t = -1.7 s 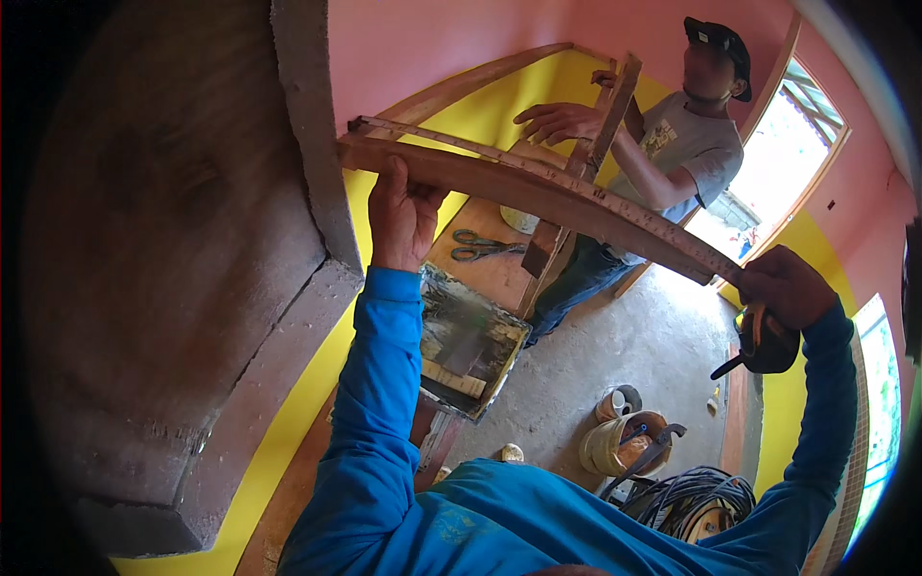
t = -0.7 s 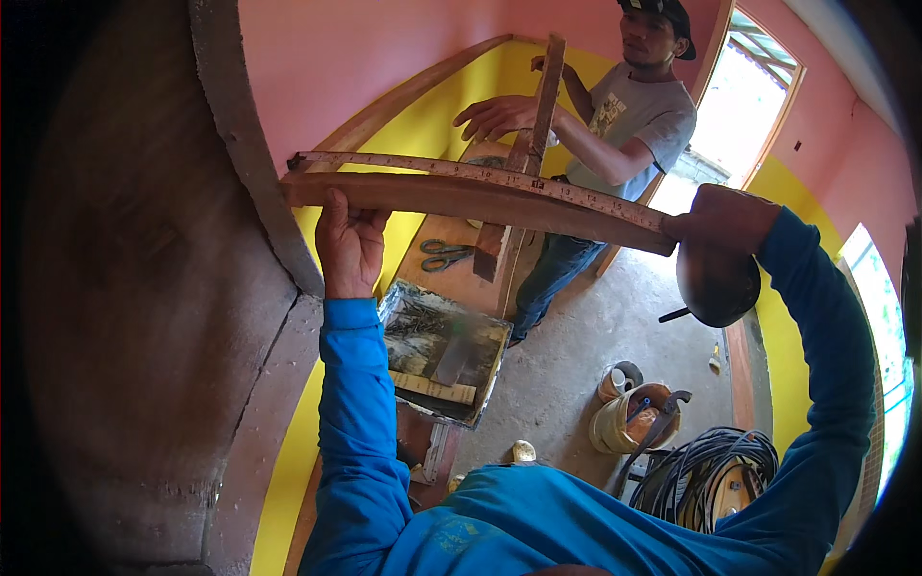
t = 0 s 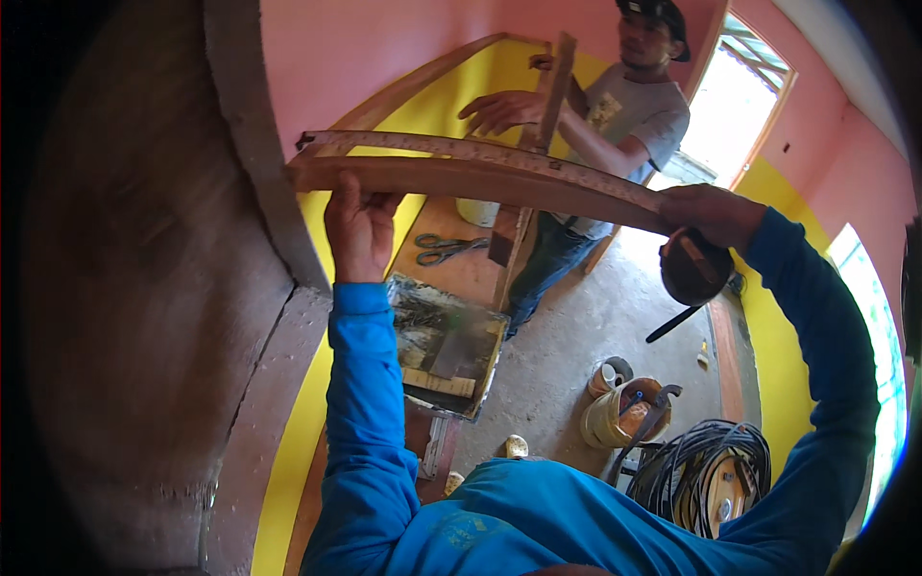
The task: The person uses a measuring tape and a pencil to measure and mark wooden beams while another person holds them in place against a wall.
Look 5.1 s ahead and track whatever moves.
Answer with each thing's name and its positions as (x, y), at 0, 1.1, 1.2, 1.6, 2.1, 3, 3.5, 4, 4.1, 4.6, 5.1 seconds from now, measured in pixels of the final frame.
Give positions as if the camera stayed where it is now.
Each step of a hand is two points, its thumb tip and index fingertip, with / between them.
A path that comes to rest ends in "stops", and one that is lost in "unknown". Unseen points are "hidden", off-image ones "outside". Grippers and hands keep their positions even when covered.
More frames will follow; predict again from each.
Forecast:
black and orange tape measure: (696, 268) (730, 304) (713, 315) (715, 304) (707, 308) (714, 302) (692, 300) (674, 292) (679, 303) (737, 292) (696, 310)
left hand: (342, 171)/(358, 151) (347, 171)/(367, 154) (348, 171)/(367, 154) (351, 170)/(368, 153) (354, 170)/(370, 153) (349, 169)/(366, 150) (344, 170)/(359, 148) (344, 166)/(357, 151) (346, 167)/(359, 154) (343, 166)/(363, 149) (319, 197)/(327, 192)
right hand: (663, 204)/(656, 213) (708, 230)/(707, 240) (691, 242)/(693, 255) (686, 236)/(688, 253) (691, 258)/(682, 256) (681, 237)/(692, 255) (661, 223)/(674, 239) (662, 217)/(664, 226) (661, 238)/(668, 241) (725, 221)/(723, 245) (684, 226)/(681, 262)

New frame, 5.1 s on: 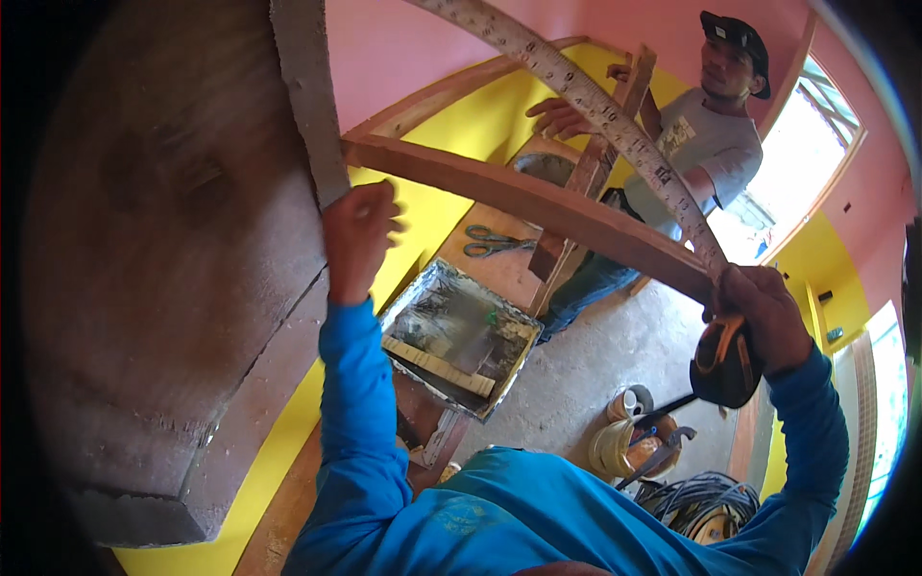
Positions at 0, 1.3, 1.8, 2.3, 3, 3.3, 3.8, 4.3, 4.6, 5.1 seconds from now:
black and orange tape measure: (725, 363) (748, 348) (748, 383) (735, 380) (740, 417) (740, 425) (737, 437) stops
yellow pencil: hidden hidden hidden hidden (576, 168) (525, 166) (531, 185) (542, 192) stops
short wooden beam: (540, 202) (546, 211) (557, 219) (568, 227) (551, 239) (586, 257) (592, 263) stops
left hand: (367, 174)/(376, 170) (456, 151)/(446, 144) (388, 131)/(394, 97) (118, 221)/(174, 201) (600, 189)/(615, 164) (594, 190)/(607, 183) (584, 210)/(580, 206) (591, 217)/(590, 213) stops
right hand: (731, 272)/(721, 309) (714, 273)/(699, 259) (712, 288)/(696, 270) (699, 283)/(687, 258) (707, 302)/(693, 282) (708, 305)/(694, 289) stops

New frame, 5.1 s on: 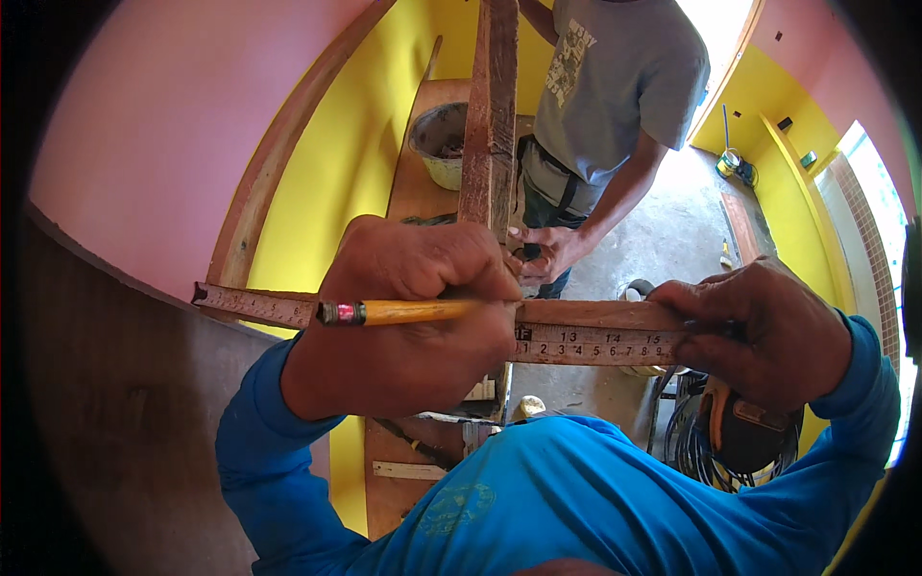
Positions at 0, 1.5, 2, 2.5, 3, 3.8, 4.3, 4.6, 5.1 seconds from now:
black and orange tape measure: (749, 428) (710, 389) (304, 434) (342, 549) (433, 533) stops
yellow pencil: (413, 311) (371, 381) (359, 505) (358, 538) (368, 527) (560, 420) (568, 357) (561, 339) (560, 352)
short wooden beam: (533, 314) (474, 291) (443, 268) (475, 241) (484, 341) (515, 365) (480, 325) (458, 301) (479, 309)
long wooden beam: (474, 151) (474, 151) (474, 151) (474, 151) (474, 151) (458, 127) (462, 150) (466, 142) (479, 148)
left hand: (497, 309)/(494, 308) (440, 365)/(411, 327) (401, 467)/(392, 467) (348, 538)/(335, 539) (373, 496)/(346, 498) (535, 383)/(533, 373) (564, 336)/(570, 321) (560, 328)/(577, 313) (554, 328)/(565, 314)
right hand: (695, 346)/(670, 304) (671, 376)/(659, 266) (677, 285)/(647, 226) (682, 266)/(650, 220) (647, 334)/(625, 275) (449, 319)/(397, 293) (447, 295)/(411, 284) (455, 283)/(422, 281) (478, 289)/(425, 285)

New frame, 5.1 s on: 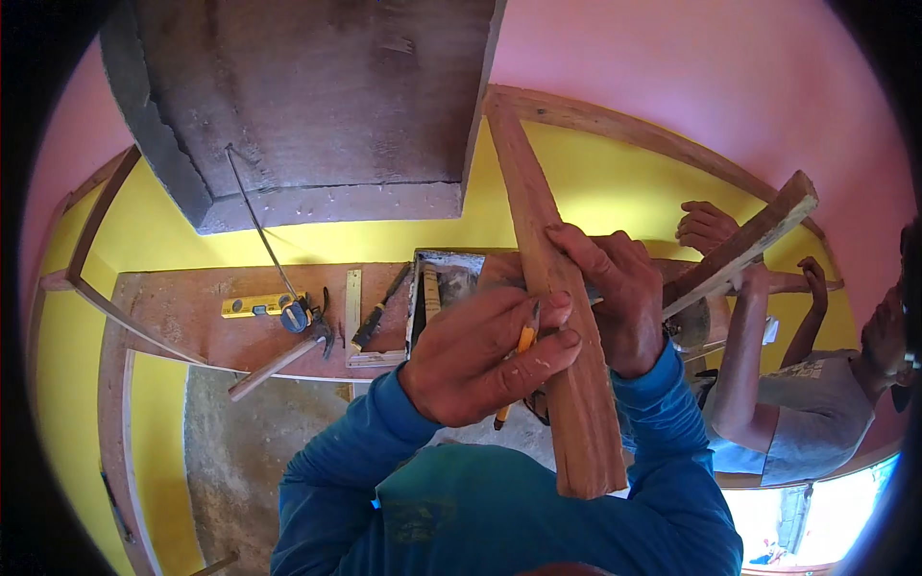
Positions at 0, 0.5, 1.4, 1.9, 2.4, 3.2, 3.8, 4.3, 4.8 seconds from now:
yellow pencil: (519, 357) (613, 455) (475, 486) (452, 494) (439, 498) (467, 490) (515, 459) (601, 459) (582, 454)
short wooden beam: (550, 274) (557, 276) (519, 275) (507, 281) (497, 274) (517, 281) (540, 286) (567, 254) (562, 271)
long wooden beam: (677, 274) (683, 272) (698, 275) (675, 271) (673, 270) (680, 275) (675, 275) (699, 273) (692, 279)
left hand: (539, 358)/(562, 341) (619, 478)/(624, 463) (538, 490)/(526, 466) (509, 499)/(464, 464) (495, 502)/(441, 459) (525, 485)/(489, 455) (574, 481)/(571, 441) (638, 477)/(645, 437) (623, 472)/(635, 432)
right hand: (562, 290)/(564, 221) (562, 279)/(567, 214) (525, 275)/(540, 262) (504, 271)/(523, 256) (504, 262)/(517, 251) (512, 277)/(529, 261) (556, 280)/(555, 210) (584, 288)/(582, 217) (579, 288)/(576, 217)

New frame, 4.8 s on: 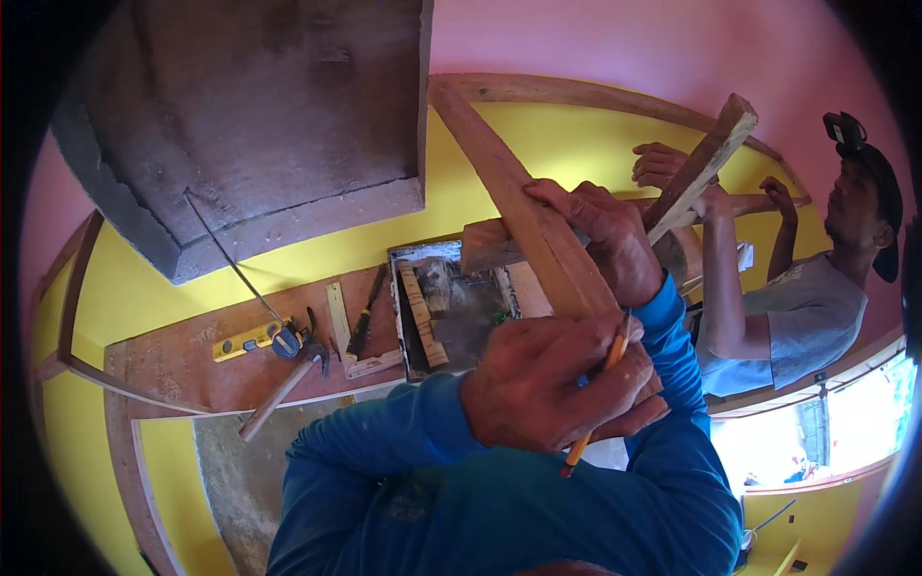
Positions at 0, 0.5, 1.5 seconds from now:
yellow pencil: (598, 392) (576, 397) (528, 418)
short wooden beam: (536, 230) (528, 229) (505, 242)
long wooden beam: (655, 215) (645, 213) (683, 210)
left hand: (640, 401)/(640, 357) (623, 402)/(627, 359) (576, 440)/(559, 380)
right hand: (553, 245)/(537, 180) (541, 242)/(527, 182) (534, 295)/(532, 248)

